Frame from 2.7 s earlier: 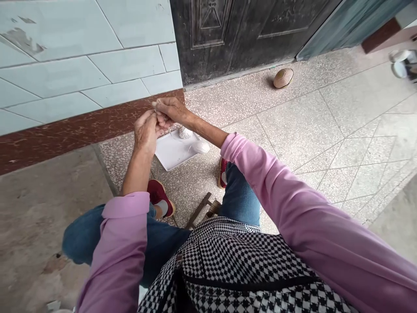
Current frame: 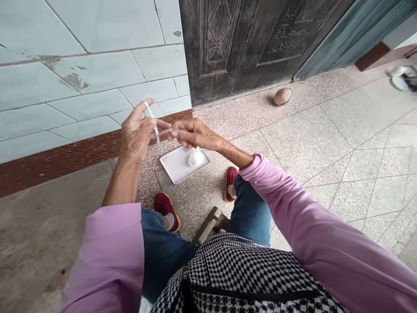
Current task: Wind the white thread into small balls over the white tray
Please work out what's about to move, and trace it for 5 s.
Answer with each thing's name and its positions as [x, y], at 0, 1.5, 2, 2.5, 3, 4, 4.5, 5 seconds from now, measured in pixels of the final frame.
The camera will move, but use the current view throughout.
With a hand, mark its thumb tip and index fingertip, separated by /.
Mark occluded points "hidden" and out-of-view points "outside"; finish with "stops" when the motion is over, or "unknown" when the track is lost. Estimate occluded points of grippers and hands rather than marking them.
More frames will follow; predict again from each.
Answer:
white thread wound into a small ball: [154, 122] [152, 121] [179, 132] [150, 126] [158, 141] [160, 141] [114, 121] [165, 144]
left hand: [162, 117]/[152, 100] [167, 131]/[150, 98] [183, 146]/[190, 130] [155, 119]/[156, 104] [162, 143]/[172, 136] [169, 138]/[177, 133] [110, 106]/[116, 93] [172, 135]/[178, 138]
right hand: [160, 133]/[171, 141] [164, 167]/[166, 172] [173, 110]/[190, 119] [161, 141]/[166, 147] [154, 120]/[173, 123] [166, 124]/[178, 129] [161, 153]/[167, 157] [169, 127]/[184, 130]

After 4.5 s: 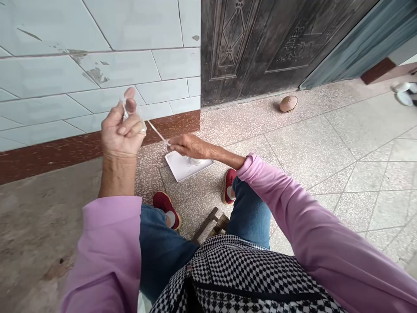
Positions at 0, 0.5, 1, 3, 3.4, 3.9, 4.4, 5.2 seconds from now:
white thread wound into a small ball: [129, 115] [174, 141] [153, 123] [151, 123] [158, 133] [140, 119] [167, 141] [163, 137]
left hand: [127, 100]/[133, 89] [183, 132]/[187, 136] [153, 112]/[167, 104] [151, 107]/[161, 100] [166, 123]/[167, 115] [139, 105]/[148, 94] [175, 132]/[181, 130] [170, 130]/[175, 126]
right hand: [169, 149]/[175, 154] [179, 125]/[194, 128] [174, 129]/[177, 139] [170, 137]/[174, 145] [162, 141]/[169, 146] [167, 138]/[173, 147] [169, 124]/[179, 130] [161, 134]/[173, 139]

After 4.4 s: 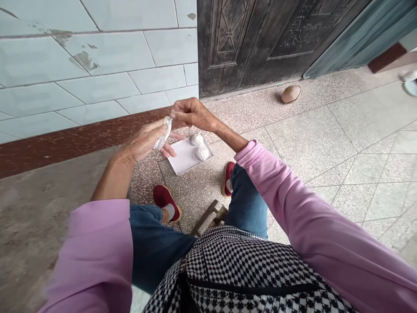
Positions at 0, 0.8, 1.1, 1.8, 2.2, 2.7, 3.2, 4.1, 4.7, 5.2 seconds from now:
white thread wound into a small ball: [164, 133] [160, 128] [155, 121] [167, 138] [126, 103] [166, 132] [157, 124] [163, 125] [171, 111] [166, 118]
left hand: [172, 123]/[178, 122] [167, 121]/[172, 117] [152, 103]/[171, 101] [175, 128]/[185, 130] [118, 86]/[121, 71] [170, 125]/[184, 121] [165, 118]/[170, 116] [161, 120]/[166, 125] [183, 123]/[179, 122] [161, 126]/[158, 126]
right hand: [166, 114]/[176, 121] [157, 125]/[171, 131] [166, 115]/[174, 125] [163, 114]/[178, 116] [155, 150]/[161, 155] [159, 109]/[175, 118] [148, 128]/[161, 132] [157, 123]/[165, 122] [161, 101]/[160, 102] [175, 123]/[173, 118]

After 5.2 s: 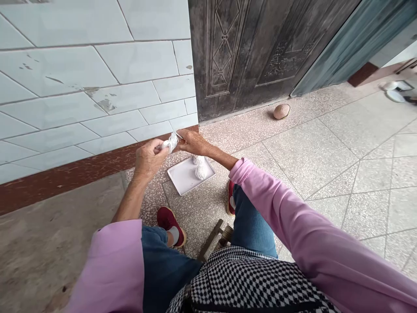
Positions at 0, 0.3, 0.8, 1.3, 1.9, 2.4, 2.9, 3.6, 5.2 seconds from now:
white thread wound into a small ball: [170, 143] [170, 141] [164, 138] [169, 141] [165, 140] [160, 139] [161, 136] [163, 141] [170, 140]
left hand: [166, 150]/[163, 150] [171, 141]/[165, 138] [169, 139]/[165, 137] [173, 144]/[167, 140] [170, 141]/[158, 141] [166, 139]/[150, 142] [165, 139]/[153, 141] [166, 146]/[156, 144] [174, 146]/[169, 136]
right hand: [179, 146]/[176, 142] [165, 151]/[172, 146] [161, 144]/[166, 141] [159, 130]/[175, 139] [158, 129]/[176, 138] [166, 152]/[170, 158] [169, 145]/[174, 153] [163, 160]/[171, 166] [166, 144]/[170, 148]

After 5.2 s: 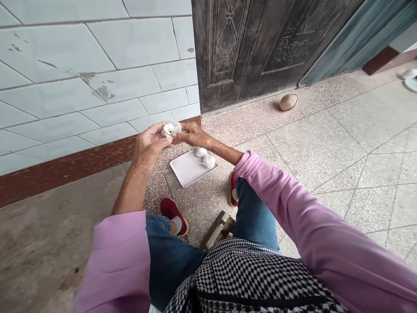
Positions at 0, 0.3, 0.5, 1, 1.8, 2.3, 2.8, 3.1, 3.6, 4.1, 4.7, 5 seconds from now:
white thread wound into a small ball: [171, 130] [170, 134] [158, 130] [174, 136] [161, 132] [170, 135] [168, 133] [171, 133] [161, 128] [182, 142] [187, 147] [169, 132]
left hand: [175, 137]/[171, 127] [175, 137]/[168, 132] [165, 131]/[156, 131] [179, 141]/[171, 136] [166, 136]/[154, 132] [173, 141]/[162, 133] [171, 135]/[162, 131] [174, 134]/[165, 134] [165, 130]/[154, 130] [184, 146]/[175, 141] [186, 153]/[181, 144] [173, 138]/[163, 127]

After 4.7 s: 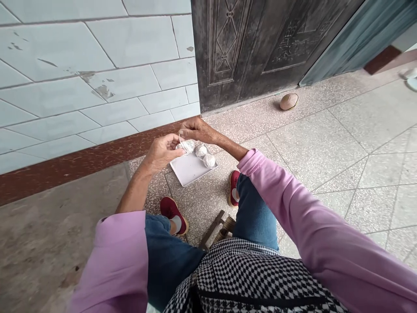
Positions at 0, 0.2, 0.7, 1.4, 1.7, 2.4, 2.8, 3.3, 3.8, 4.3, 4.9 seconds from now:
white thread wound into a small ball: [186, 147] [169, 132] [184, 144] [179, 139] [177, 133] [180, 139] [173, 132] [168, 125] [170, 129] [159, 128] [172, 131]
left hand: [185, 152]/[181, 143] [173, 138]/[163, 126] [184, 152]/[180, 142] [183, 144]/[170, 136] [180, 139]/[165, 134] [182, 143]/[173, 129] [174, 132]/[162, 122] [168, 124]/[159, 123] [166, 122]/[163, 130] [161, 122]/[156, 129] [176, 130]/[168, 128]
right hand: [174, 131]/[186, 138] [179, 145]/[185, 151] [179, 131]/[188, 135] [171, 120]/[184, 129] [166, 128]/[180, 137] [170, 129]/[183, 134] [168, 119]/[174, 126] [166, 129]/[176, 132] unknown

